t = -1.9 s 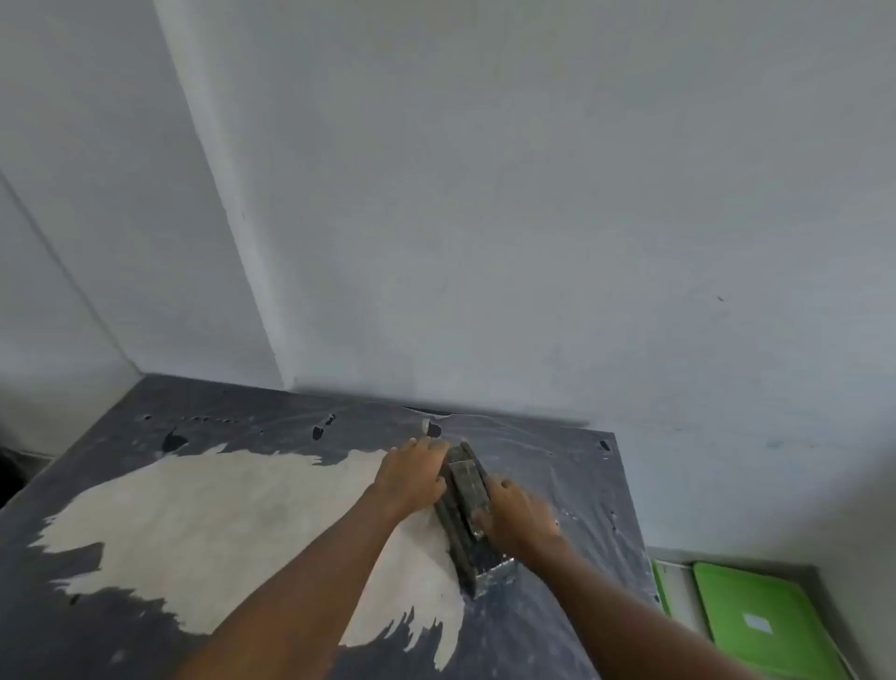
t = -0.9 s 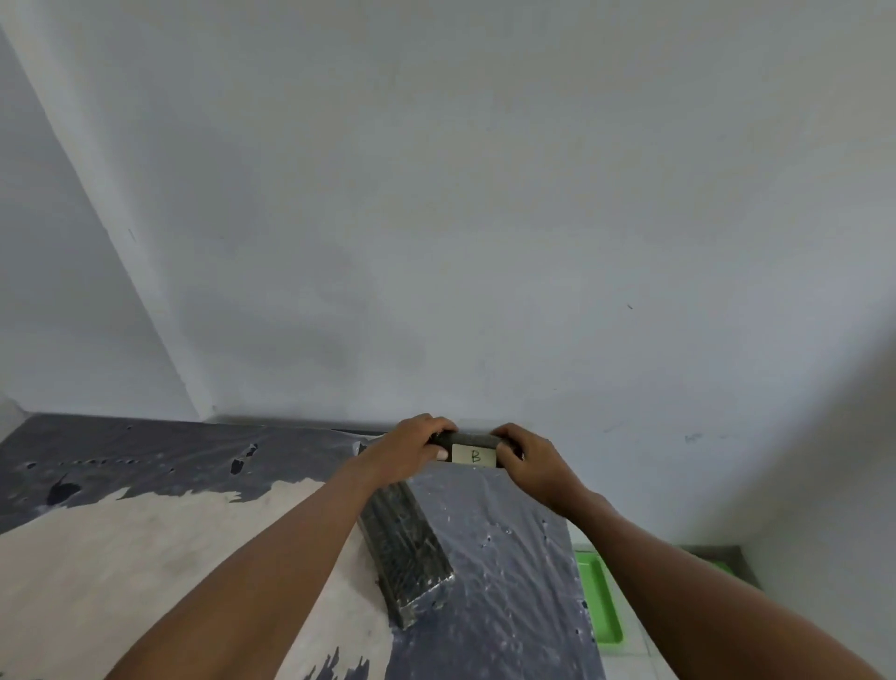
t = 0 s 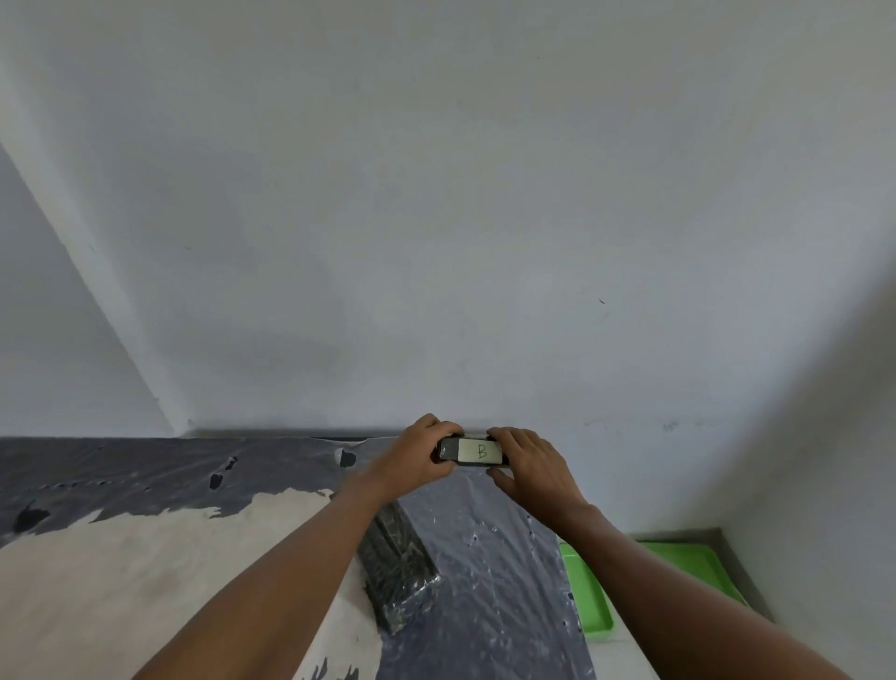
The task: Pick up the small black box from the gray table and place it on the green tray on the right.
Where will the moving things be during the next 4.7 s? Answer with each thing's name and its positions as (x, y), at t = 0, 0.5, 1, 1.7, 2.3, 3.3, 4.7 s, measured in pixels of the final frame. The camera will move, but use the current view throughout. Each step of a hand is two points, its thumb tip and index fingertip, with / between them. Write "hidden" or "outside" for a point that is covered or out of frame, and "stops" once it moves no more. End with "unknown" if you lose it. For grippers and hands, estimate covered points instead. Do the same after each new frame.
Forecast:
small black box labeled B: (473, 450) (578, 492) (788, 556) (794, 511) (753, 548) (700, 589) (684, 565)
left hand: (455, 462)/(463, 432) (558, 511)/(559, 467) (767, 581)/(749, 520) (772, 521)/(750, 486) (722, 556)/(706, 531) (670, 595)/(660, 574) (657, 579)/(650, 558)
right hand: (493, 472)/(492, 438) (597, 512)/(593, 481) (811, 576)/(797, 539) (818, 530)/(803, 502) (771, 558)/(758, 537) (716, 605)/(709, 588) (691, 575)/(684, 554)

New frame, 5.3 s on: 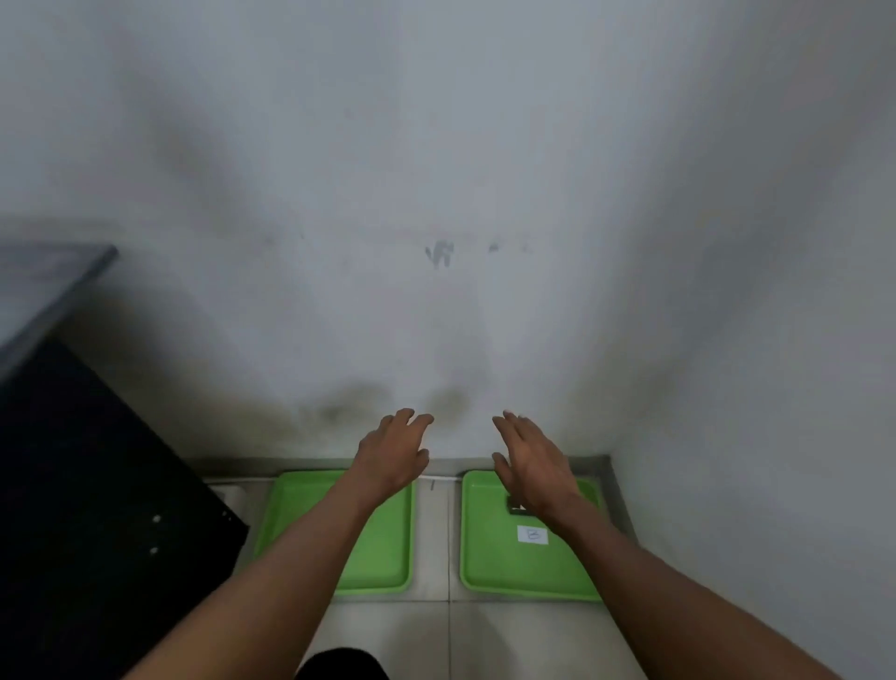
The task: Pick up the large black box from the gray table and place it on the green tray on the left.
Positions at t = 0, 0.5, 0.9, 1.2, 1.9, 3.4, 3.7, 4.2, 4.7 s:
left hand: (422, 447)/(428, 413) (365, 220)/(379, 157) outside unknown
right hand: (499, 451)/(500, 414) (523, 208)/(524, 132) outside/(86, 64) outside outside outside outside outside outside

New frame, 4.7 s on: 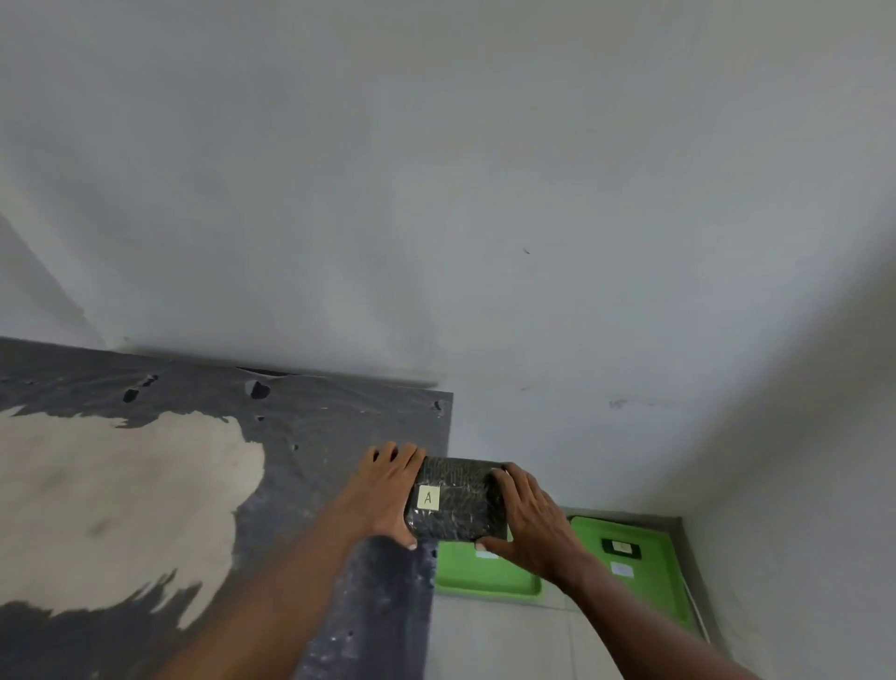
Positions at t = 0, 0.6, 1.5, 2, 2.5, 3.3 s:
large black plastic-wrapped box labeled A: (454, 499) (545, 500) (531, 549) (501, 547) (490, 528) (489, 523)
left hand: (418, 548)/(419, 451) (523, 550)/(517, 462) (518, 579)/(516, 523) (488, 572)/(486, 522) (478, 548)/(476, 504) (475, 543)/(478, 503)
right hand: (475, 544)/(497, 470) (598, 543)/(611, 475) (554, 578)/(564, 531) (533, 599)/(543, 557) (518, 607)/(525, 560) (515, 610)/(524, 569)

